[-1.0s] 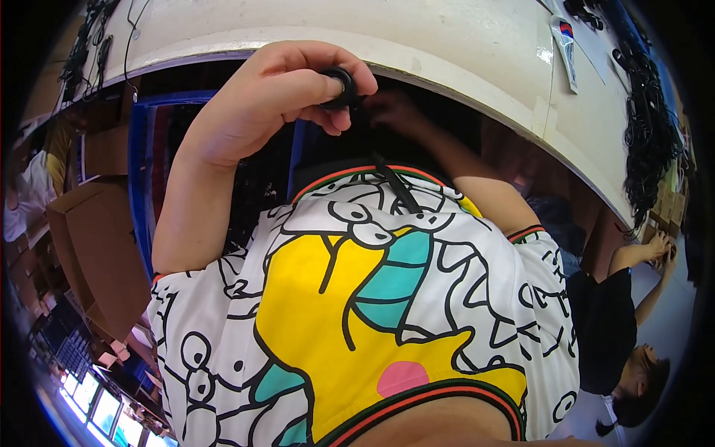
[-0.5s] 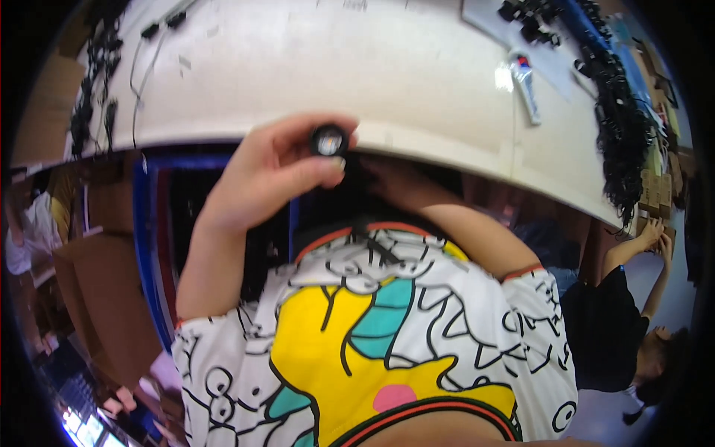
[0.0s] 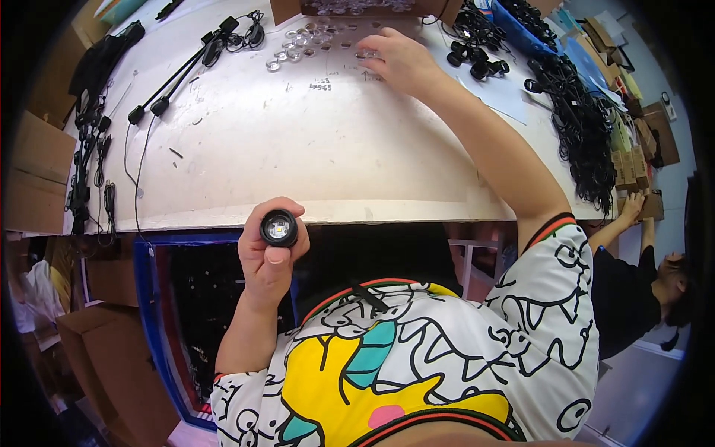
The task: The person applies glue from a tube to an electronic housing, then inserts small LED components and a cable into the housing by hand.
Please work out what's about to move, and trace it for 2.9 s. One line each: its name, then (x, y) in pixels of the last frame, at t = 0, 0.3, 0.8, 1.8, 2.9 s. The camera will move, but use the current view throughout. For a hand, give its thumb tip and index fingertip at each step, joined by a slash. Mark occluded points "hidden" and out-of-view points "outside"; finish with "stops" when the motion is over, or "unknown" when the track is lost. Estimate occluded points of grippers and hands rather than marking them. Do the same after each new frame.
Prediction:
black cylindrical LED lamp housing: (278, 228) (291, 207) (330, 201) (338, 214) (326, 226)
small clear round lens: (366, 54) (365, 69) (361, 107) (337, 211) (326, 222)
black ring cap: hidden hidden hidden (479, 67) (387, 127)
left hand: (277, 259)/(299, 209) (298, 229)/(307, 187) (340, 224)/(348, 206) (352, 240)/(351, 214) (338, 251)/(338, 221)
right hand: (367, 61)/(366, 52) (361, 69)/(365, 63) (371, 118)/(371, 110) (477, 77)/(481, 61) (389, 141)/(375, 105)

